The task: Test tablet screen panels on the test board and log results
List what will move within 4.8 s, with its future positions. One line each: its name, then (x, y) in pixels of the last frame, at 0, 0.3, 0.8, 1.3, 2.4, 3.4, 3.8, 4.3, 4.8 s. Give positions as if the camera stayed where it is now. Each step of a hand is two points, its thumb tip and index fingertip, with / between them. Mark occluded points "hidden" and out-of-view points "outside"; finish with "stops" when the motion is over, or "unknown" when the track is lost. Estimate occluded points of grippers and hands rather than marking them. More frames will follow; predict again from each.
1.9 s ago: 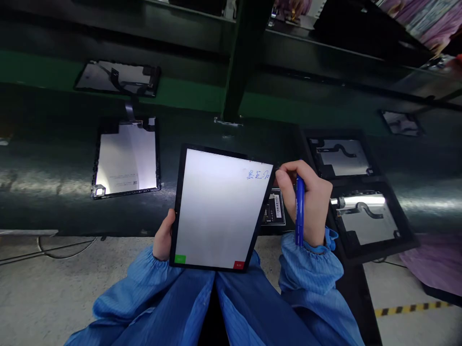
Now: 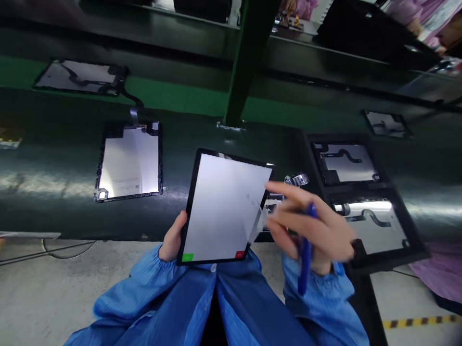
tablet screen panel: (225, 208) (227, 209) (225, 210) (221, 212) (209, 200) (201, 199) (204, 227) (195, 223) (198, 213)
blue pen: (306, 248) (301, 192) (301, 195) (330, 211) (294, 235) (283, 224) (256, 188) (247, 228) (234, 194)
clear protective film: (235, 213) (213, 204) (205, 189) (217, 206) (210, 200) (202, 198) hidden hidden hidden
left hand: (188, 208)/(206, 210) (192, 209)/(209, 212) (186, 207)/(197, 211) (180, 203)/(191, 204) (170, 197)/(183, 197) (167, 194)/(176, 193) (181, 211)/(181, 206) (174, 222)/(192, 213) (223, 279)/(221, 268)
right hand: (266, 216)/(264, 224) (260, 156)/(257, 143) (269, 168)/(272, 127) (292, 157)/(272, 152) (274, 207)/(270, 200) (271, 203)/(266, 201) (237, 202)/(230, 200) (241, 211)/(228, 208) (236, 192)/(225, 173)

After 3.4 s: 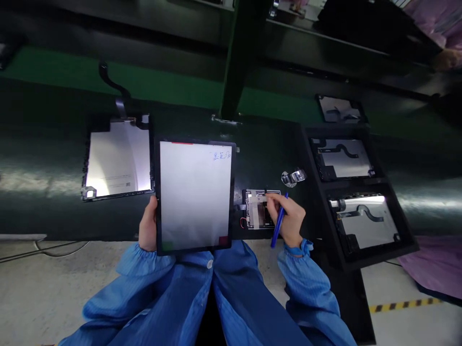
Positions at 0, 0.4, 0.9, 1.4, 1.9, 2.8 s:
tablet screen panel: (196, 196) (199, 225) (190, 220) (193, 210) (188, 215) (189, 235)
blue pen: (279, 221) (252, 186) (242, 225) (230, 191) (265, 218) (258, 213)
left hand: (159, 192)/(169, 191) (172, 211)/(172, 205) (167, 221)/(186, 212) (219, 276)/(217, 265) (227, 253)/(230, 254) (243, 194)/(242, 191)
right hand: (267, 199)/(262, 197) (232, 201)/(225, 198) (236, 208)/(223, 206) (231, 188)/(221, 169) (248, 201)/(248, 190) (255, 199)/(255, 190)

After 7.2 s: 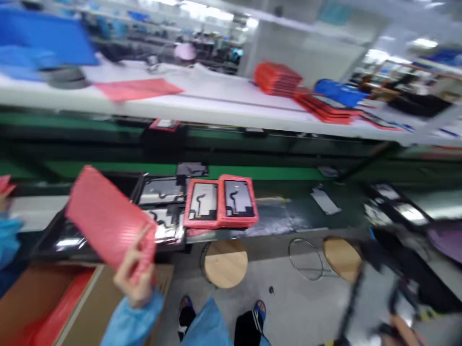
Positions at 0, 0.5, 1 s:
tablet screen panel: hidden (455, 291) (432, 233)
red bubble wrap bag: hidden (461, 273) (410, 212)

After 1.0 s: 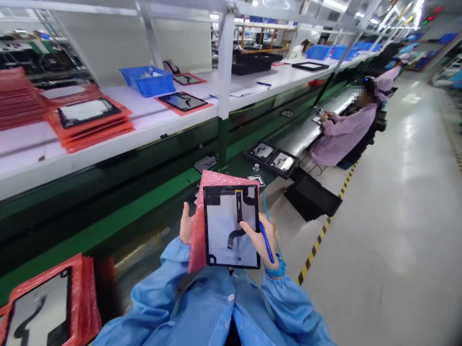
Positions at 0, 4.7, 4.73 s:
tablet screen panel: (283, 161) (261, 180) (258, 182)
blue pen: (266, 242) (276, 180) (274, 183)
right hand: (242, 219)/(244, 216) (272, 181)/(268, 182) (270, 183)/(266, 184)

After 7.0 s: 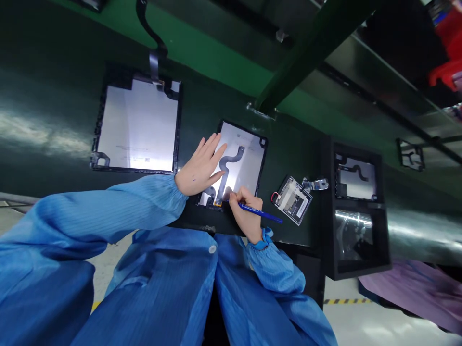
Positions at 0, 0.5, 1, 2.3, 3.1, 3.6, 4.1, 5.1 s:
blue pen: (258, 212) (285, 189) (268, 173) (316, 204) (294, 223) (283, 208) stops
test circuit board: (293, 200) (293, 200) (293, 200) (293, 200) (274, 206) (273, 205) (275, 205) (277, 207)
left hand: (225, 172)/(229, 146) (229, 172)/(233, 158) (229, 175)/(230, 164) (255, 177)/(248, 169) (259, 193)/(262, 191) (257, 194)/(258, 194) (256, 195)/(256, 196) (260, 196)/(260, 197)
right hand: (232, 194)/(241, 207) (266, 165)/(262, 163) (252, 159)/(254, 149) (300, 189)/(300, 176) (281, 210)/(281, 199) (272, 198)/(277, 191) (276, 197)/(279, 191) (277, 198)/(280, 192)

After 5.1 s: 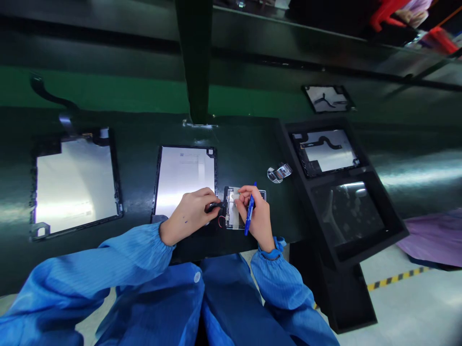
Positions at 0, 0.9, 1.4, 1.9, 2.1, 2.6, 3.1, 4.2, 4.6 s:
tablet screen panel: (186, 185) (186, 185) (185, 198) (225, 194) (253, 201) (185, 187) (171, 171) (190, 176) (191, 178)
blue pen: (250, 210) (243, 209) (228, 217) (280, 221) (296, 215) (255, 207) (266, 213) (213, 211) (230, 212)
left hand: (217, 204)/(220, 206) (218, 203)/(222, 204) (133, 212)/(136, 194) (194, 214)/(217, 194) (195, 192)/(214, 186) (153, 166)/(176, 165) (120, 159)/(145, 158) (143, 166)/(168, 162) (143, 168)/(171, 169)
right hand: (238, 200)/(239, 193) (230, 201)/(233, 193) (212, 239)/(214, 184) (259, 216)/(263, 166) (278, 193)/(281, 169) (236, 186)/(235, 163) (256, 199)/(252, 199) (197, 195)/(232, 160) (212, 192)/(235, 158)

